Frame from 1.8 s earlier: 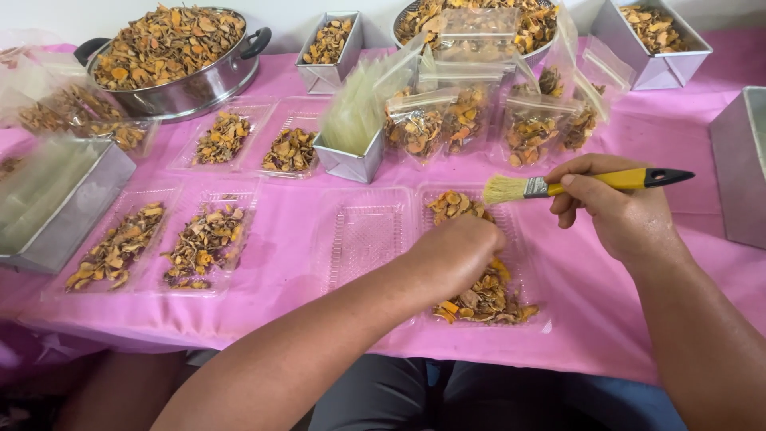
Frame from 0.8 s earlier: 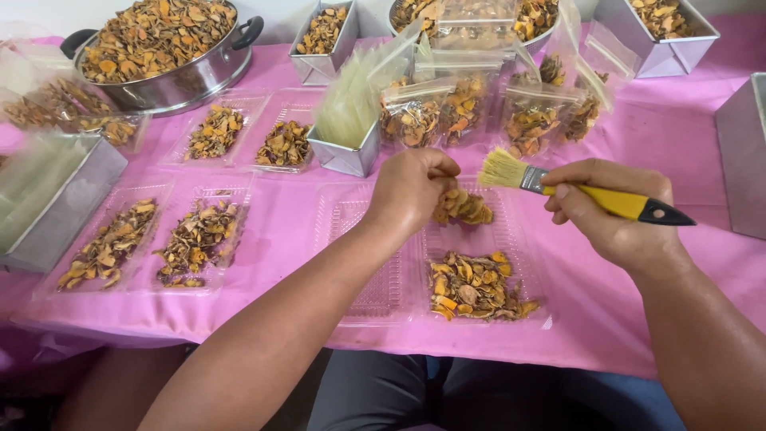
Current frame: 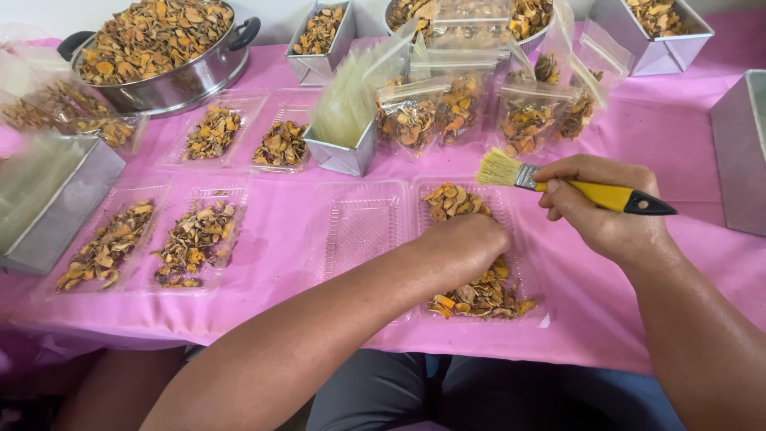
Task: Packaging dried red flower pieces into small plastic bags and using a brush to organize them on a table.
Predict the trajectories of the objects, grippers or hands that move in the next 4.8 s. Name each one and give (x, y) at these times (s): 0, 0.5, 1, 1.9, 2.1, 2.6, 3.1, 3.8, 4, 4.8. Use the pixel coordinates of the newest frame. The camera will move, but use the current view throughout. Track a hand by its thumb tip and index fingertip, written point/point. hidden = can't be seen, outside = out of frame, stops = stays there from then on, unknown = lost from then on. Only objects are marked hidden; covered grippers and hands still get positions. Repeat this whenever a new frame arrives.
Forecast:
yellow-handled paintbrush: (572, 188) (572, 188) (573, 223) (588, 181) (565, 205) (587, 177) stops
left hand: (493, 262)/(479, 255) (498, 255)/(483, 255) (455, 213)/(455, 209) (453, 186)/(452, 185) (463, 185)/(462, 181) (434, 170)/(434, 183) (427, 201)/(429, 213) (455, 272)/(457, 284) (458, 271)/(457, 282) (426, 263)/(447, 275)
right hand: (549, 184)/(537, 178) (549, 184)/(536, 179) (549, 216)/(532, 214) (560, 185)/(544, 184) (549, 201)/(531, 200) (567, 171)/(550, 170) stops

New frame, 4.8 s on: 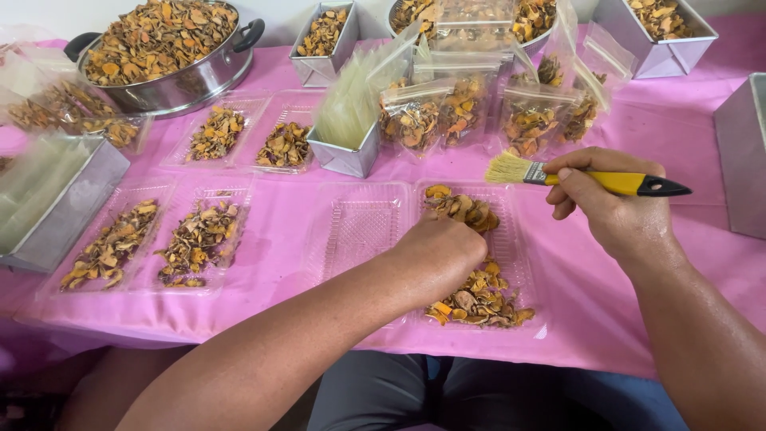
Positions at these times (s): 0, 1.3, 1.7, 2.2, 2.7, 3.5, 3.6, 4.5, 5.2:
yellow-handled paintbrush: (585, 178) (568, 227) (572, 229) (587, 216) (574, 210) (598, 182) (597, 182) (588, 183) (586, 183)
left hand: (427, 263)/(449, 276) (451, 210)/(452, 202) (456, 211)/(456, 201) (452, 208)/(454, 200) (453, 208)/(456, 194) (419, 183)/(435, 194) (435, 190)/(431, 204) (428, 278)/(442, 287) (433, 258)/(444, 272)
right hand: (565, 175)/(548, 175) (552, 231)/(530, 224) (553, 233)/(531, 227) (567, 221)/(545, 215) (564, 212)/(541, 205) (574, 176)/(558, 176) (572, 177)/(557, 175) (565, 179)/(548, 177) (564, 181)/(545, 178)

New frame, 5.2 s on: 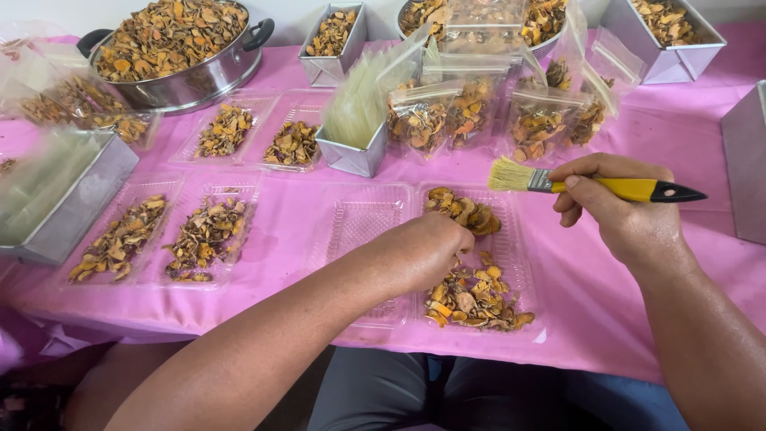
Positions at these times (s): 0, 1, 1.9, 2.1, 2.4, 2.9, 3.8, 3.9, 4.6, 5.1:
yellow-handled paintbrush: (594, 186) (597, 204) (586, 227) (604, 204) (628, 189) (589, 199) (585, 198) (584, 195) (596, 204) (575, 234)
dried orange slice: hidden hidden (462, 189) (466, 191) (463, 213) (456, 187) hidden hidden hidden hidden
left hand: (439, 257)/(450, 272) (472, 215)/(472, 215) (462, 193)/(465, 194) (466, 196)/(469, 195) (465, 215)/(465, 207) (450, 182)/(454, 192) (460, 275)/(480, 276) (461, 268)/(481, 269) (462, 221)/(479, 209) (462, 211)/(472, 185)
right hand: (571, 183)/(552, 180) (577, 210)/(554, 197) (560, 229)/(541, 223) (582, 201)/(563, 193) (607, 195)/(585, 184) (565, 197)/(547, 193) (563, 193)/(546, 186) (563, 192)/(546, 186) (568, 199)/(552, 194) (556, 237)/(536, 229)

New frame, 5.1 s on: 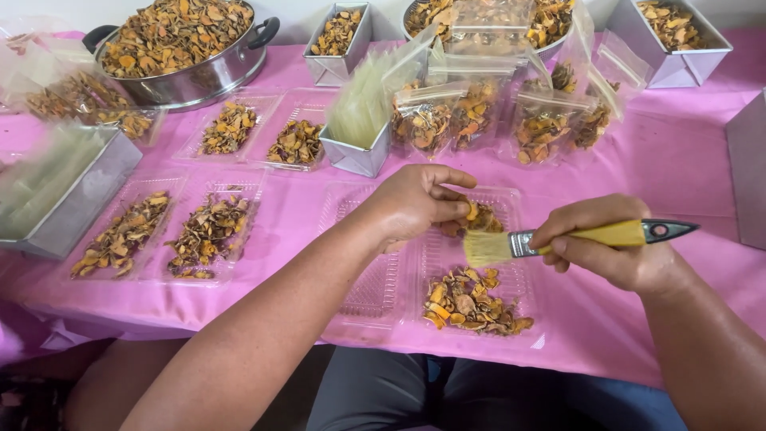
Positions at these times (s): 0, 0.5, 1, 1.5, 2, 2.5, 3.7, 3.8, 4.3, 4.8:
yellow-handled paintbrush: (580, 238) (600, 189) (609, 194) (608, 192) (602, 191) (602, 191) (589, 207) (582, 209) (606, 206) (612, 190)
dried orange slice: (470, 211) (474, 196) hidden hidden hidden hidden hidden hidden hidden hidden
dried orange slice: hidden hidden hidden hidden hidden hidden (446, 210) (453, 206) (471, 190) hidden
left hand: (467, 213)/(477, 188) (470, 199)/(476, 164) (428, 189)/(448, 193) (450, 222)/(450, 231) (435, 286)/(454, 299) (435, 277)/(462, 273) (449, 234)/(446, 176) (451, 225)/(442, 168) (460, 197)/(452, 143) (453, 194)/(473, 188)
right hand: (562, 241)/(541, 233) (584, 197)/(561, 191) (583, 191)/(566, 187) (581, 189)/(564, 186) (576, 188)/(559, 187) (576, 189)/(560, 185) (556, 208)/(542, 202) (559, 211)/(541, 204) (594, 212)/(570, 204) (586, 187)/(569, 182)

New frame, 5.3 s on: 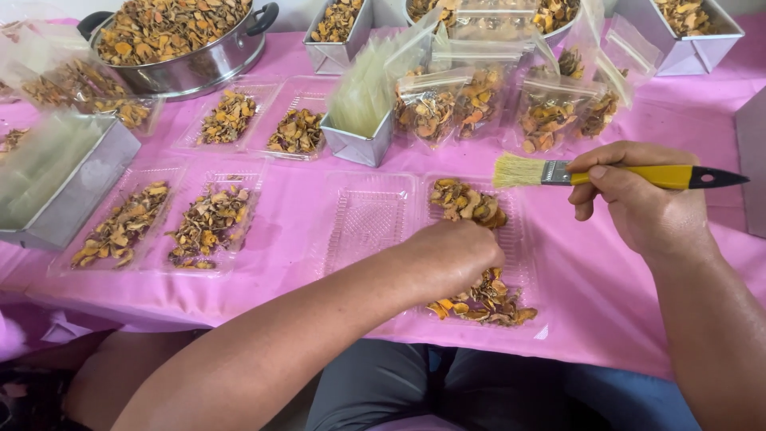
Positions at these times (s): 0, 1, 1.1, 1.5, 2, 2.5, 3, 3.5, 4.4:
yellow-handled paintbrush: (618, 175) (623, 197) (607, 210) (613, 209) (607, 226) (592, 211) (628, 172) (624, 170) (605, 220)
dried orange slice: hidden (481, 234) (477, 230) (470, 209) (466, 210) (462, 194) hidden hidden hidden
left hand: (459, 272)/(478, 279) (476, 249)/(488, 218) (473, 241)/(486, 203) (472, 224)/(476, 200) (469, 226)/(472, 196) (471, 217)/(468, 176) (469, 198)/(468, 202) (460, 267)/(469, 279) (476, 233)/(479, 225)
right hand: (592, 172)/(575, 168) (601, 199)/(578, 188) (593, 213)/(568, 203) (594, 214)/(571, 208) (580, 231)/(558, 228) (577, 212)/(555, 206) (601, 169)/(582, 167) (601, 169)/(580, 166) (583, 222)/(563, 216)

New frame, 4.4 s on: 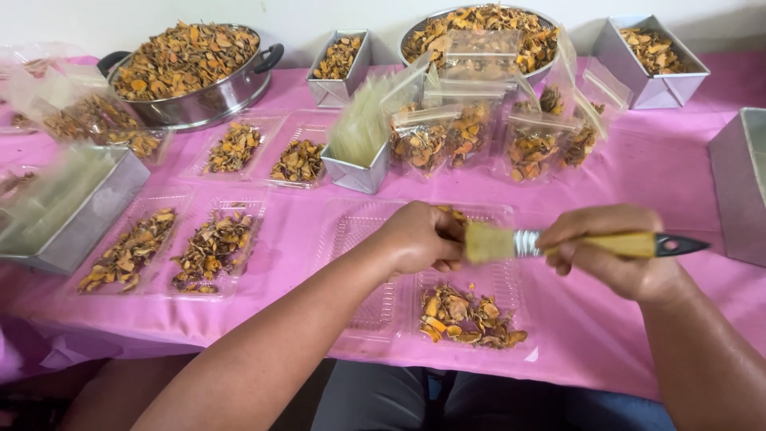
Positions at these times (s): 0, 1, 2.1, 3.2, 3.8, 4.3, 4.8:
yellow-handled paintbrush: (584, 244) (593, 210) (594, 206) (593, 195) (590, 202) stops
left hand: (467, 256)/(470, 249) (432, 201)/(448, 207) (440, 298)/(451, 314) (456, 231)/(456, 190) (445, 231)/(450, 244) (428, 312)/(441, 323) (424, 285)/(468, 293)
right hand: (565, 246)/(546, 241) (567, 208)/(551, 203) (566, 205)/(552, 201) (568, 190)/(555, 187) (567, 198)/(551, 196) stops

